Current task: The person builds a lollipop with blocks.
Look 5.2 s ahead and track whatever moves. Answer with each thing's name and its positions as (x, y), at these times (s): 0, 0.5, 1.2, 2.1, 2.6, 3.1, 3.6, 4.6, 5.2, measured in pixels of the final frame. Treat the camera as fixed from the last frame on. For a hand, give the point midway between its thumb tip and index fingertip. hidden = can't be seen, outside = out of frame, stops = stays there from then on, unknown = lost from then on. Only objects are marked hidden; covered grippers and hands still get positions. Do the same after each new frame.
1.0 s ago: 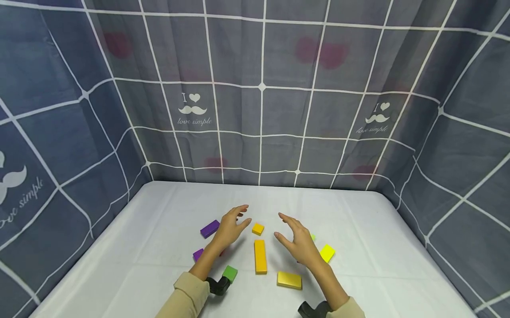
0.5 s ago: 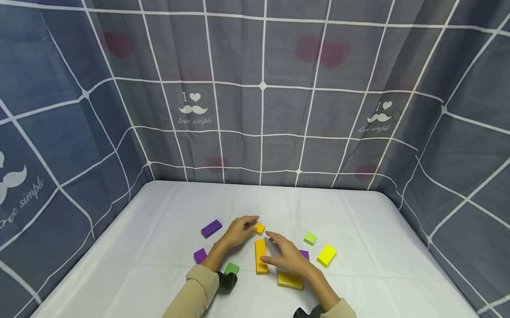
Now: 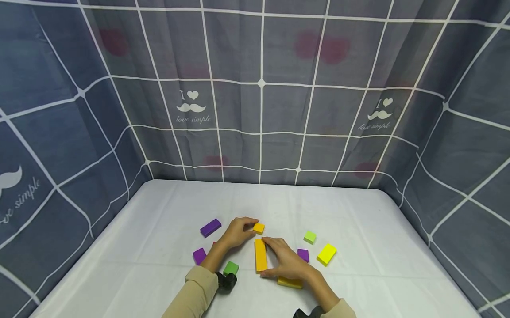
small orange square block: (258, 228) (256, 234) (258, 243) (261, 247) stops
long orange block: (261, 255) (260, 263) (262, 269) (261, 272) stops
left hand: (255, 229) (252, 236) (253, 244) (256, 249) (257, 250) (257, 251) (257, 250) (207, 226) (214, 227)
right hand: (259, 259) (259, 265) (261, 273) (261, 282) (260, 284) (261, 271) (261, 271) unknown

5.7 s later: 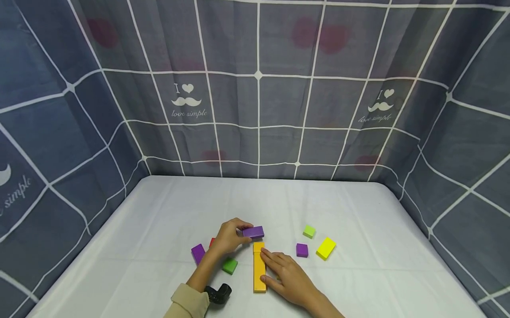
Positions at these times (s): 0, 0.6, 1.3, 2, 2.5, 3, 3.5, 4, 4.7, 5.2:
green square block: (229, 266) (229, 266) (229, 266) (229, 266) (230, 265) (235, 250) (254, 226) (259, 228) stops
left hand: (249, 235) (248, 241) (250, 239) (231, 251) (229, 268) (234, 252) (253, 228) stops

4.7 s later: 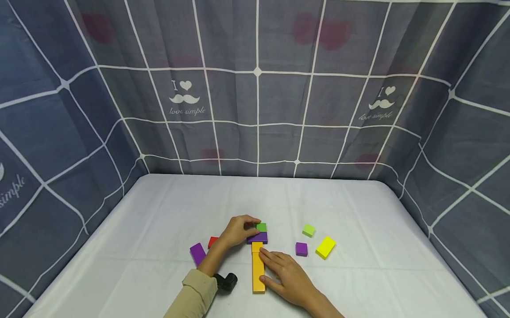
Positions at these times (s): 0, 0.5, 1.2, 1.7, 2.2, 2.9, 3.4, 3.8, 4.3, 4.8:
red square block: (213, 242) (213, 242) (213, 242) (214, 244) (232, 229) (247, 227) (249, 227) stops
left hand: (258, 228) (256, 228) (215, 236) (212, 245) (229, 232) (246, 228) (247, 229) (248, 230) (230, 226) (199, 244)

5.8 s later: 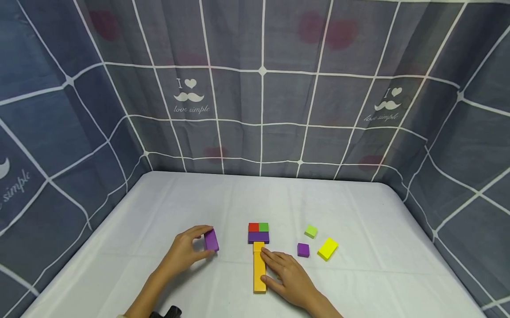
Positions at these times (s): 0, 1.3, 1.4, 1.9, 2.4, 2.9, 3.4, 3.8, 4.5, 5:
purple rectangular block: (211, 240) (243, 223) stops
left hand: (209, 243) (240, 223) stops

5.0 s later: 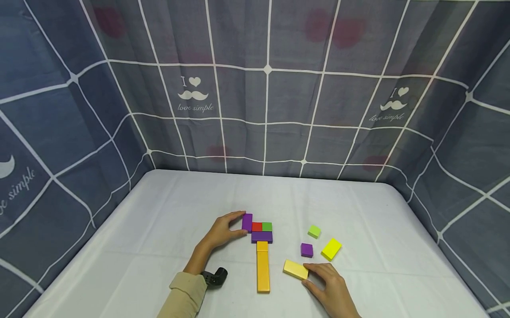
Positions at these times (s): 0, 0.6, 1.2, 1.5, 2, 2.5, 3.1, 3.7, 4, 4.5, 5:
small purple square block: (307, 250) (307, 250) (306, 250) (306, 251) (305, 248) (290, 223) (263, 214) (260, 218) stops
right hand: (302, 277) (309, 255) (308, 254) (308, 255) (308, 252) (291, 226) (263, 214) (259, 218) stops

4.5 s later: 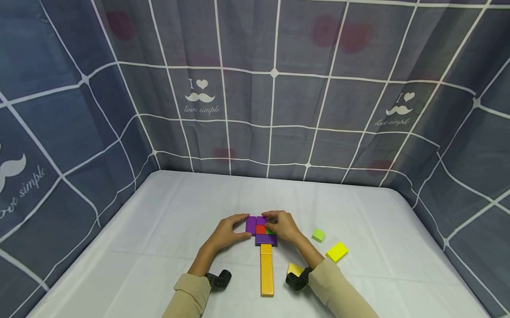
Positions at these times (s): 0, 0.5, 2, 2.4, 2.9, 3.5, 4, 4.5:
lime green square block: (319, 235) (319, 235) (319, 235) (319, 235) (315, 236) (303, 219) (281, 209) (272, 219)
right hand: (261, 222) (263, 221) (322, 236) (322, 239) (317, 239) (305, 221) (281, 211) (273, 220)

